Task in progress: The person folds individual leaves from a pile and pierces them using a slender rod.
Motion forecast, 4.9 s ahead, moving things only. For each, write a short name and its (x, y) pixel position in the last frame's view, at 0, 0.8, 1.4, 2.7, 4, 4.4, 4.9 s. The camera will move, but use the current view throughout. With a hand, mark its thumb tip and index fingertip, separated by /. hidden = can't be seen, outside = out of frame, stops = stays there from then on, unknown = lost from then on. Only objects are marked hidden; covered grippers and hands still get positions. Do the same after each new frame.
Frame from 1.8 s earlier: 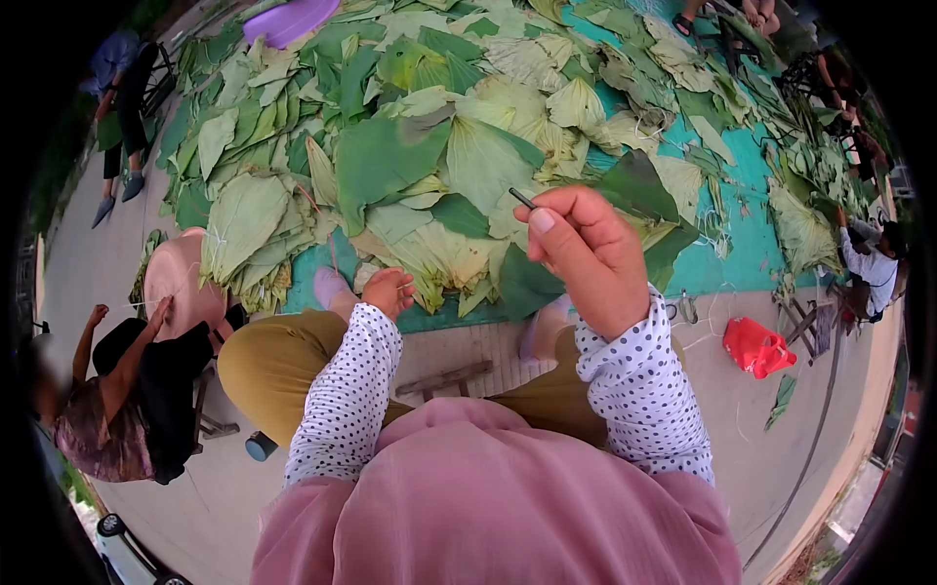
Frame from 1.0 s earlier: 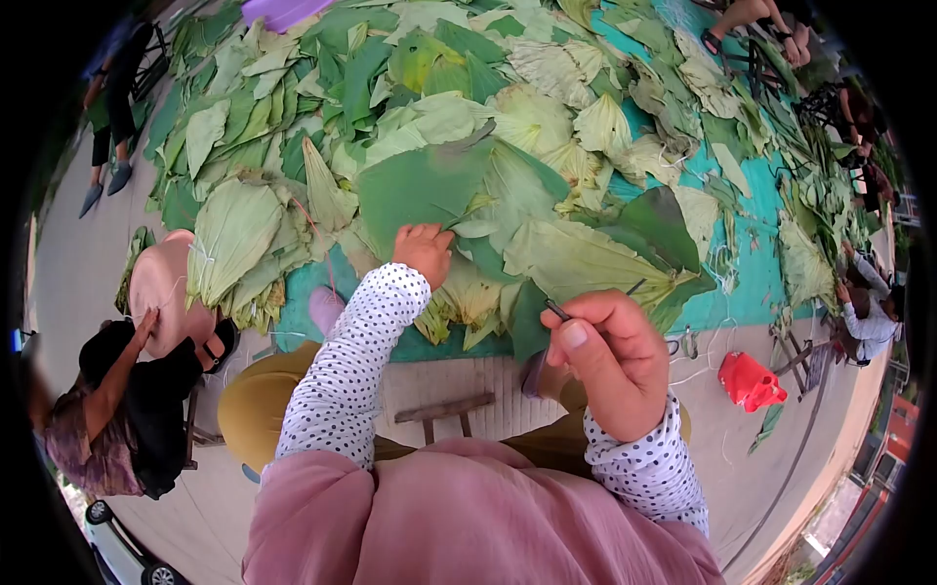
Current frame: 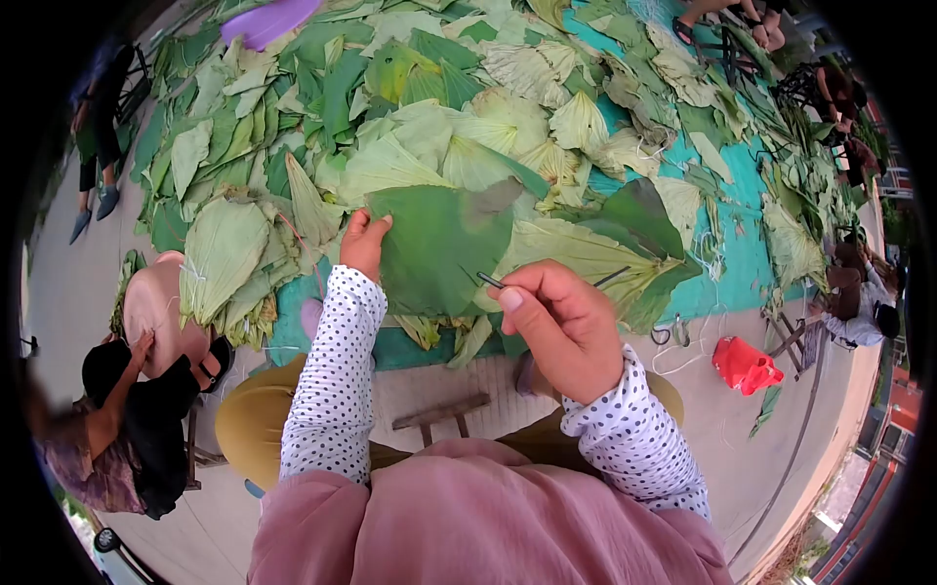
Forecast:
slender dark rod: (603, 279) (651, 333) (650, 337) (620, 374) (620, 337) (713, 347) (699, 333)
large green leaf with a brown patch: (442, 246) (486, 341) (482, 375) (559, 312) (602, 281) stops
dark green leaf with a pale underside: (462, 260) (462, 260) (462, 260) (462, 260) (462, 260) (455, 278) (445, 302)
left hand: (389, 224)/(390, 210) (447, 357)/(443, 329) (470, 386)/(477, 359) (508, 435)/(502, 417) (433, 342)/(433, 332) (468, 336)/(468, 319) (488, 349)/(493, 320)
right hand: (502, 294)/(497, 295) (505, 357)/(516, 351) (507, 382)/(517, 363) (619, 275)/(616, 252) (626, 360)/(622, 350) (641, 357)/(640, 346) (615, 343)/(618, 334)

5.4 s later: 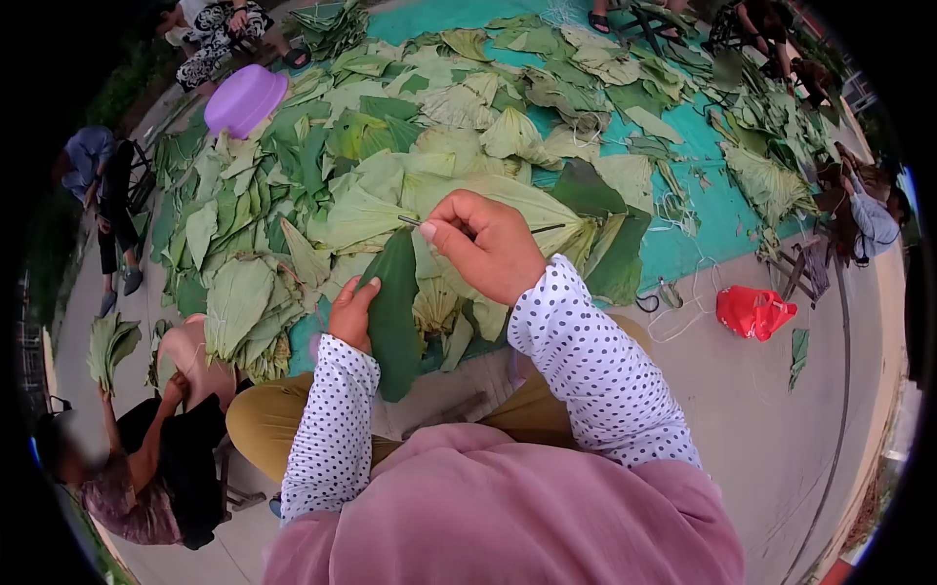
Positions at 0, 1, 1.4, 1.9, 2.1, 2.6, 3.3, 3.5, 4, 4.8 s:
slender dark rod: (539, 230) (534, 248) (541, 248) (548, 254) (548, 254) (546, 257) (550, 257) (545, 257) (537, 257) (462, 274)
dark green leaf with a pale underside: (392, 310) (427, 324) (449, 336) (452, 350) (451, 350) (453, 353) (444, 333) (444, 334) (458, 344) (511, 276)
left hand: (378, 283)/(381, 275) (390, 278)/(387, 250) (397, 275)/(393, 249) (395, 277)/(395, 257) (399, 280)/(397, 259) (399, 283)/(397, 262) (365, 271)/(374, 253) (381, 275)/(387, 262) (390, 275)/(391, 269) (375, 312)/(375, 307)
right hand: (430, 231)/(437, 232) (422, 265)/(429, 258) (427, 268)/(438, 261) (431, 275)/(437, 269) (431, 275)/(437, 270) (429, 275)/(436, 271) (423, 274)/(432, 268) (419, 280)/(430, 272) (413, 290)/(422, 264) (541, 232)/(553, 227)

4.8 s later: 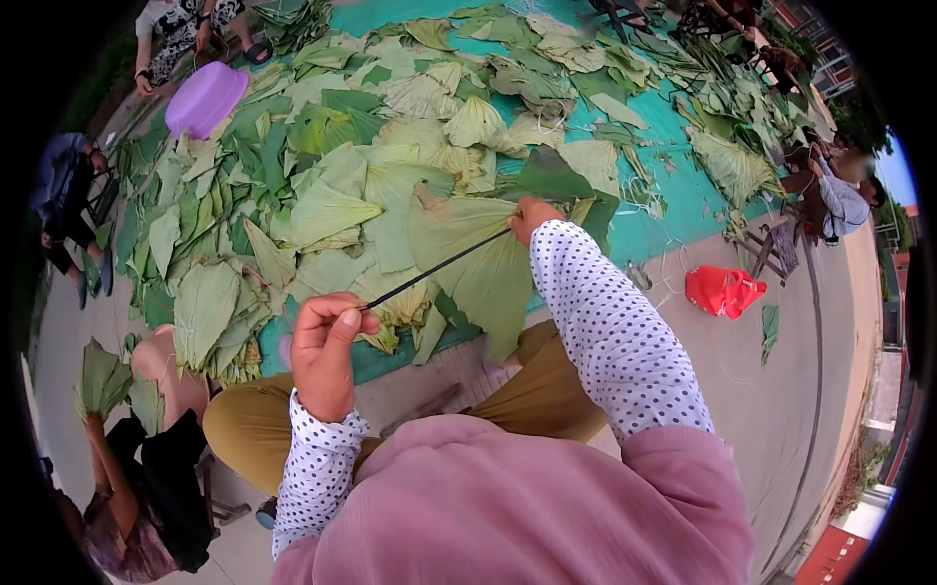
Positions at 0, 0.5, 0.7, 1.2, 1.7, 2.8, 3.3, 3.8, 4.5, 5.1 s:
slender dark rod: (436, 268) (475, 242) (479, 239) (479, 223) (481, 216) (484, 222) (491, 229) (511, 226) stops
dark green leaf with a pale underside: (480, 266) (495, 237) stops
fan-shaped pale and green leaf: (328, 215) (328, 215) (328, 215) (328, 215) (308, 205) (361, 250) (357, 243) (378, 231) (404, 306) (408, 313)
left hand: (349, 312)/(348, 307) (338, 306)/(339, 303) (336, 269)/(341, 265) (359, 216)/(359, 199) (347, 219)/(350, 210) (334, 235)/(341, 220) (324, 234)/(335, 217) (345, 237)/(353, 223) (378, 243)/(365, 235) (350, 244)/(356, 236)
right hand: (509, 220)/(521, 214) (393, 284)/(389, 270) (369, 281)/(368, 266) (348, 274)/(350, 262) (344, 270)/(347, 262) (373, 222)/(381, 214) (377, 219)/(385, 212) (382, 226)/(395, 218) (380, 233)/(389, 225) (377, 243)/(385, 234)

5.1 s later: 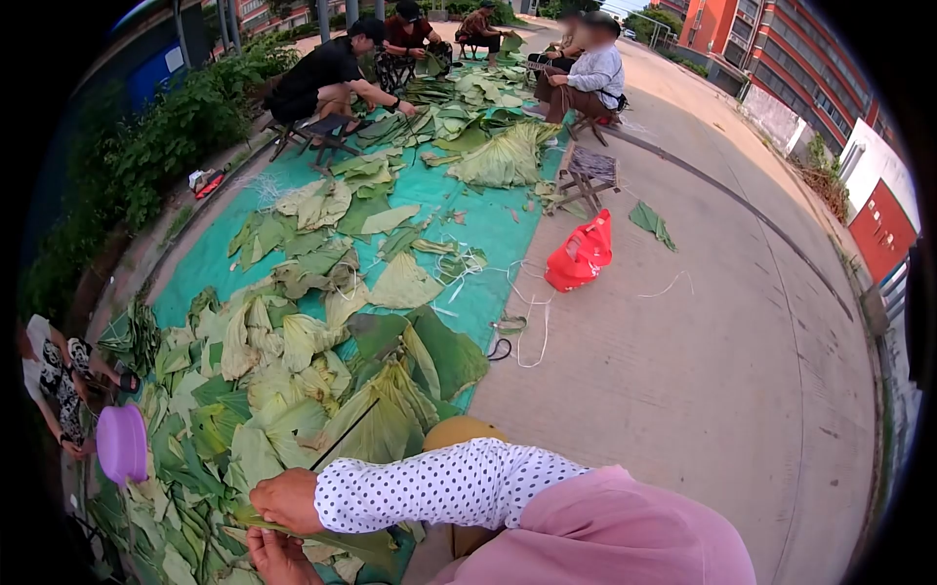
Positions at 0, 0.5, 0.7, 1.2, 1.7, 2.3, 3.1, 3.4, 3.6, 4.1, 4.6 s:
slender dark rod: (334, 445) (330, 445) (332, 445) (296, 483) (295, 496) (333, 479) (293, 481) (289, 478) (278, 480) (307, 467) (322, 447)
fan-shaped pale and green leaf: (329, 541) (315, 553) (323, 553) (363, 496) (380, 434) stops
brown-speckled leaf: hidden hidden hidden (261, 480) (261, 480) (261, 480) (261, 480) (259, 486) (244, 498) (297, 531) (297, 533)
left hand: (261, 529)/(262, 520) (268, 525)/(267, 522) (270, 526)/(269, 522) (265, 523)/(266, 520) (267, 533)/(268, 528) (291, 554)/(293, 548) (280, 521)/(285, 519) (260, 514)/(263, 515) (237, 515)/(229, 506) (269, 549)/(254, 522) (281, 543)/(264, 512)
right hand: (272, 519)/(272, 510) (272, 522)/(271, 505) (278, 508)/(277, 490) (321, 449)/(317, 435) (369, 398)/(358, 382) (316, 546)/(314, 540) (309, 538)/(299, 532) (305, 535)/(295, 530) (285, 526)/(279, 519) (274, 515)/(274, 509) (286, 511)/(286, 502)

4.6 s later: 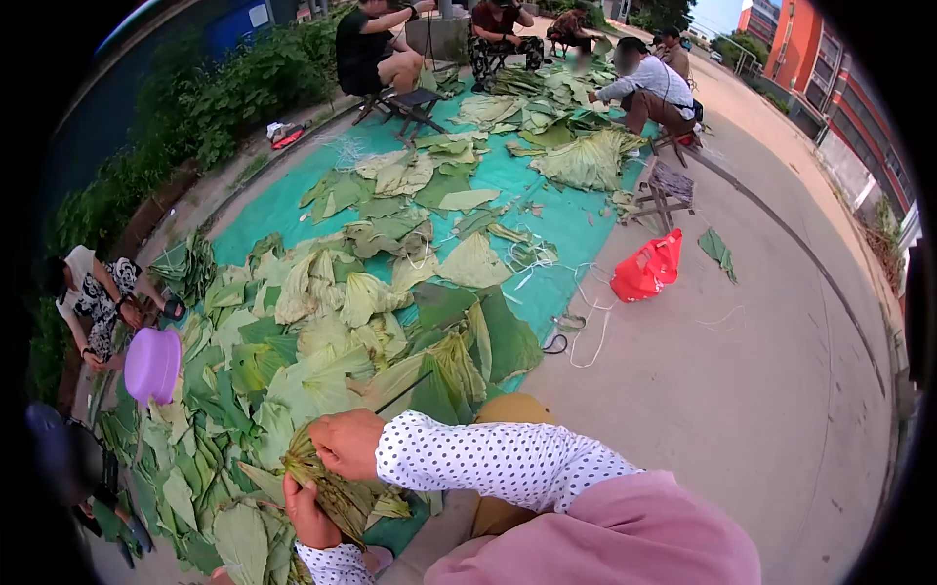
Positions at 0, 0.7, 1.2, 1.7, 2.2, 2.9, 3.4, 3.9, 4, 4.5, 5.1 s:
slender dark rod: (392, 401) (410, 410) (407, 417) (408, 415) (396, 422) (365, 446) (386, 443) (366, 420) (360, 409) (367, 405) (375, 414)
brown-speckled leaf: (337, 490) (353, 511) (351, 517) (352, 514) (403, 526) (417, 424) (408, 402) stops
veined light green leaf: (319, 414) (319, 414) (319, 414) (319, 414) (319, 414) (319, 414) (319, 414) (319, 414) (319, 414) (311, 405) (291, 485)
left hand: (321, 498)/(308, 461) (330, 501)/(328, 485) (320, 496)/(317, 476) (319, 494)/(318, 470) (317, 489)/(324, 491) (315, 504)/(317, 506) (327, 506)/(332, 506) (311, 438)/(313, 440) (318, 428)/(317, 434) (314, 415)/(311, 414) (306, 485)/(293, 470)
right hand: (336, 464)/(338, 454) (333, 469)/(334, 460) (334, 486)/(333, 475) (335, 489)/(333, 477) (346, 497)/(330, 489) (439, 386)/(420, 368) (353, 501)/(349, 495) (354, 500)/(344, 494) (353, 495)/(343, 489) (352, 486)/(345, 481) (318, 461)/(323, 457)

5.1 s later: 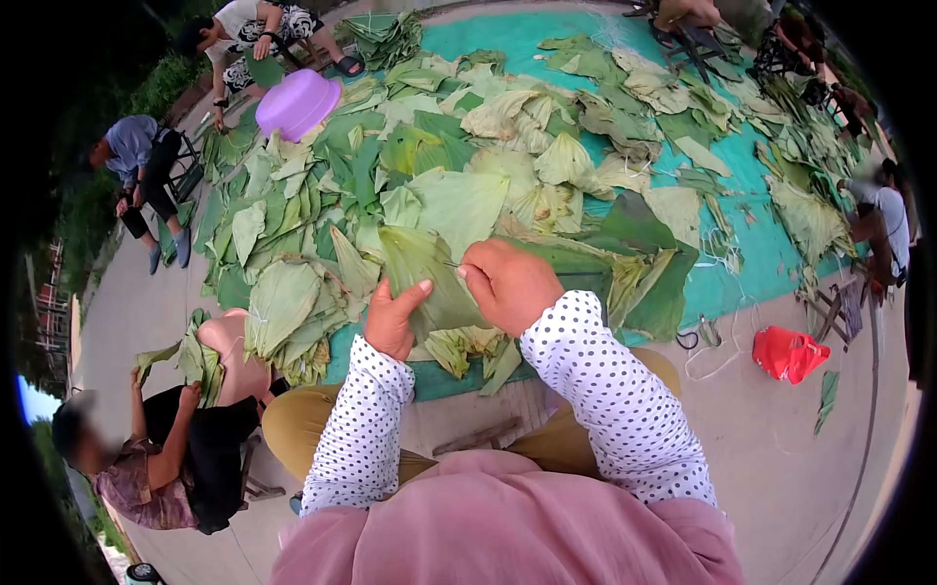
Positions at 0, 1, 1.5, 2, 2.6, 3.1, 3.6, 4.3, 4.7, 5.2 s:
slender dark rod: (565, 273) (578, 285) (573, 284) (583, 286) (519, 299) (498, 332) (525, 280) (480, 257) (484, 265) (525, 279)
veined light green leaf: (427, 278) (478, 344) (467, 343) (485, 357) (515, 323) (540, 311) (543, 280) stops
small pale and green leaf: (398, 209) (398, 209) (398, 209) (398, 209) (398, 209) (398, 209) (398, 209) (398, 209) (385, 222) (413, 272)
left hand: (426, 283)/(421, 259) (463, 322)/(450, 272) (439, 298)/(444, 285) (445, 291)/(445, 289) (465, 316)/(464, 311) (444, 354)/(444, 349) (421, 312)/(425, 310) (412, 276)/(404, 263) (384, 259)/(376, 251) (369, 289)/(372, 279)
right hand: (471, 272)/(477, 272) (480, 290)/(492, 290) (470, 299)/(474, 291) (470, 314)/(473, 271) (554, 270)/(563, 257) (536, 277)/(540, 256) (458, 314)/(461, 309) (439, 311)/(430, 303) (438, 310)/(433, 304) (433, 293)/(442, 292)

